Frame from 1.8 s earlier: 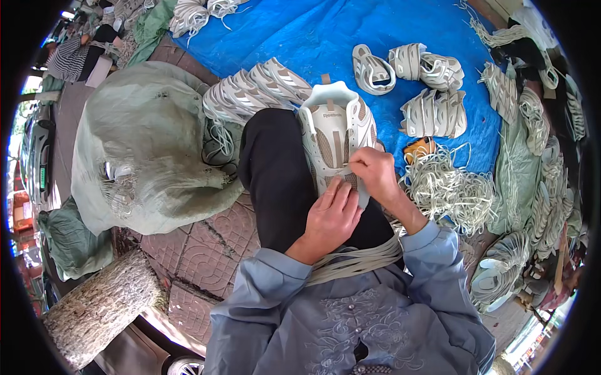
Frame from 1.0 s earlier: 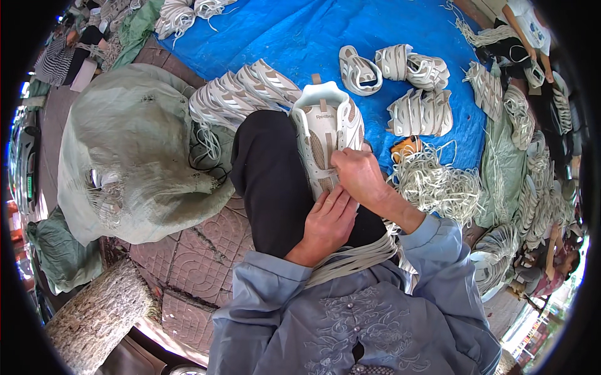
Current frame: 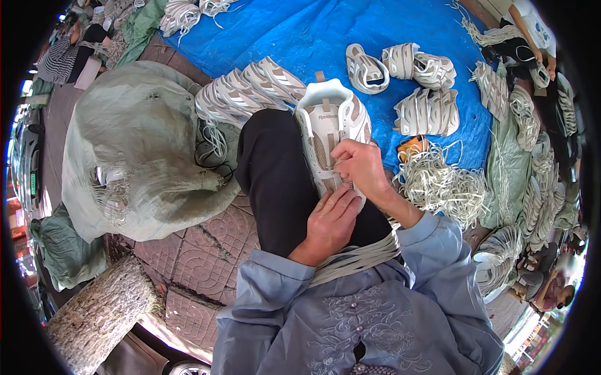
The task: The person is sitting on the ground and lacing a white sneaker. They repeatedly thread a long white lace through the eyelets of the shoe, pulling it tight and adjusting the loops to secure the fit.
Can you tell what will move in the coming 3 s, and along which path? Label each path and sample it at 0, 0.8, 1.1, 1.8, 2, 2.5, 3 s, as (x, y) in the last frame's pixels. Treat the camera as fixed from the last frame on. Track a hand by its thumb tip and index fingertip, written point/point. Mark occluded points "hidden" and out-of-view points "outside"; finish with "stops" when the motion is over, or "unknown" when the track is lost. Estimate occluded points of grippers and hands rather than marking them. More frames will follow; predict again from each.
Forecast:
white and beige sneaker upper: (332, 144) (334, 146) (339, 149) (336, 148) (337, 147) (335, 147) (341, 152)
left hand: (349, 211)/(358, 199) (321, 167)/(322, 163) (328, 170)/(329, 167) (319, 170)/(319, 163) (325, 166)/(318, 163) (309, 153)/(307, 158) (136, 144)/(139, 131)
right hand: (339, 167)/(336, 159) (341, 162)/(339, 158) (341, 167)/(339, 162) (339, 165)/(338, 158) (339, 167)/(338, 157) (345, 169)/(341, 152) (363, 168)/(359, 150)

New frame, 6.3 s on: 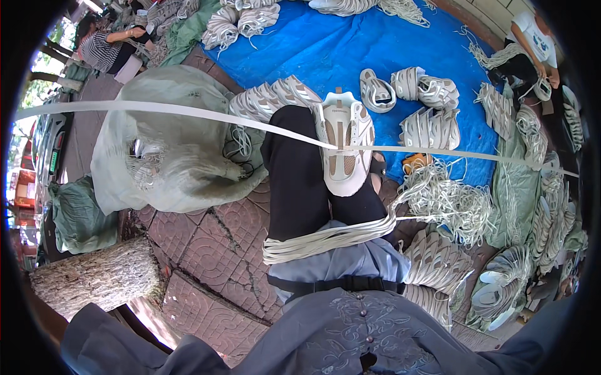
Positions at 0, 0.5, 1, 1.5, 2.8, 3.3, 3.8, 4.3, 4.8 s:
long white shoelace: (344, 148) (341, 146) (331, 154) (335, 157) (336, 157) (338, 155) (332, 160) (331, 163) (327, 165)
left hand: (41, 216)/(43, 214) (120, 146)/(123, 137) (323, 155)/(323, 155) (326, 159)/(326, 159) (327, 159)/(328, 154) (325, 161)/(328, 145) (322, 162)/(317, 154) (325, 169)/(325, 158) (322, 169)/(319, 162)

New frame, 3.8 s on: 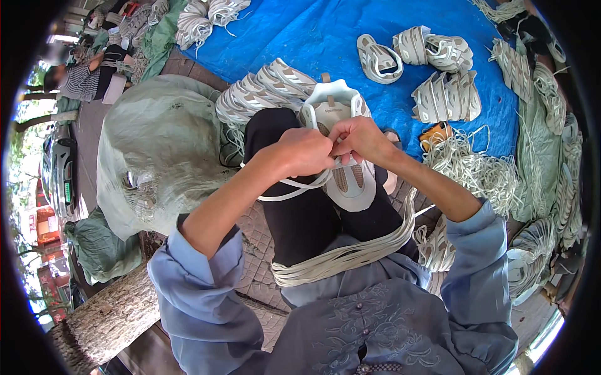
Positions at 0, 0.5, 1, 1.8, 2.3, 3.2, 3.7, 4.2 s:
long white shoelace: (333, 165) (333, 168) (329, 170) (341, 161) (352, 159) (355, 165) stops
left hand: (322, 169)/(315, 159) (326, 177)/(325, 163) (323, 176)/(319, 170) (337, 153)/(332, 156) (344, 140)/(347, 143) (352, 159)/(349, 161) (350, 158)/(344, 159) (355, 155)/(349, 158)
right hand: (338, 152)/(332, 147) (332, 159)/(328, 156) (333, 162)/(333, 159) (339, 149)/(339, 146) (370, 156)/(365, 156) (365, 173)/(367, 171) (362, 172)/(366, 170) (360, 171)/(363, 170)

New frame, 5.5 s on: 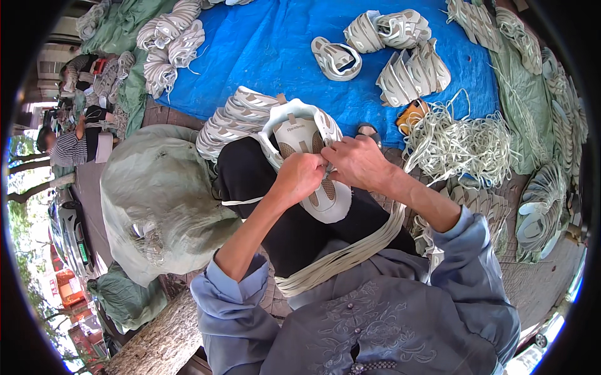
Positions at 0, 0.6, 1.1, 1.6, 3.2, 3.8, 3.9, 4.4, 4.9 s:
white and beige sneaker upper: (310, 159) (309, 160) (309, 157) (301, 154) (299, 152) (310, 150) (306, 152) (304, 157) (305, 158)
long white shoelace: (327, 170) (320, 173) (313, 168) (304, 165) (304, 169) (312, 119) (306, 124) (294, 163) (298, 155)
left hand: (320, 168)/(322, 173) (318, 167)/(320, 171) (308, 157)/(305, 159) (290, 144)/(304, 134) (339, 217)/(336, 186) (328, 218)/(327, 202) (315, 204)/(308, 189) (293, 192)/(295, 193) (303, 190)/(303, 183)
right hand: (333, 173)/(333, 159) (337, 168)/(340, 166) (327, 175)/(330, 166) (306, 151)/(308, 147) (272, 132)/(275, 137) outside outside/(263, 5) (258, 79)/(263, 85) (267, 104)/(271, 104)

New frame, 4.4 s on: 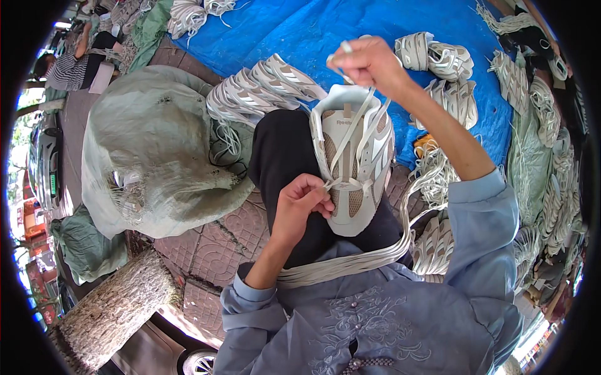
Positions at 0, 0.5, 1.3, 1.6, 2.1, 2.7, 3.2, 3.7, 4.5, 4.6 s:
long white shoelace: (340, 159) (343, 152) (341, 168) (341, 165) (350, 140) (353, 132) (351, 148) (342, 145) (339, 175) (337, 175)
left hand: (323, 187)/(324, 189) (333, 188)/(336, 181) (322, 162)/(315, 167) (318, 181)/(315, 177) (352, 188)/(350, 179) (365, 167)/(366, 161) (370, 107)/(364, 97) (325, 186)/(332, 176) (327, 182)/(324, 178) (325, 185)/(320, 179)
right hand: (335, 58)/(335, 66) (331, 87)/(333, 88) (338, 76)/(338, 82) (366, 27)/(359, 29) (330, 38)/(336, 44) (330, 81)/(330, 83) outside (350, 21)/(362, 20) (349, 163)/(346, 161) (350, 171)/(348, 166)

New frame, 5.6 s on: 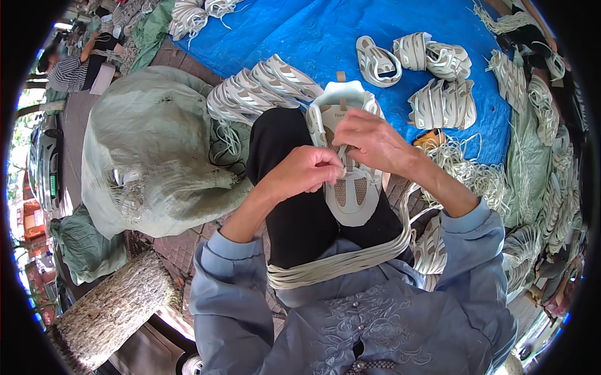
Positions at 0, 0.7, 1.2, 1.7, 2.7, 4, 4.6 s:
long white shoelace: (345, 169) (345, 166) (348, 170) (344, 164) (346, 140) (362, 159) (362, 163)
left hand: (338, 176)/(339, 176) (322, 172)/(326, 168) (330, 178)/(332, 173) (314, 163)/(321, 152) (331, 166)/(332, 155) (369, 132)/(367, 141) (378, 131)/(378, 137)
right hand: (352, 149)/(343, 145) (353, 146)/(344, 145) (351, 147)/(346, 144) (355, 143)/(359, 141) (387, 55)/(383, 46) (389, 123)/(387, 115) (390, 127)/(388, 118)

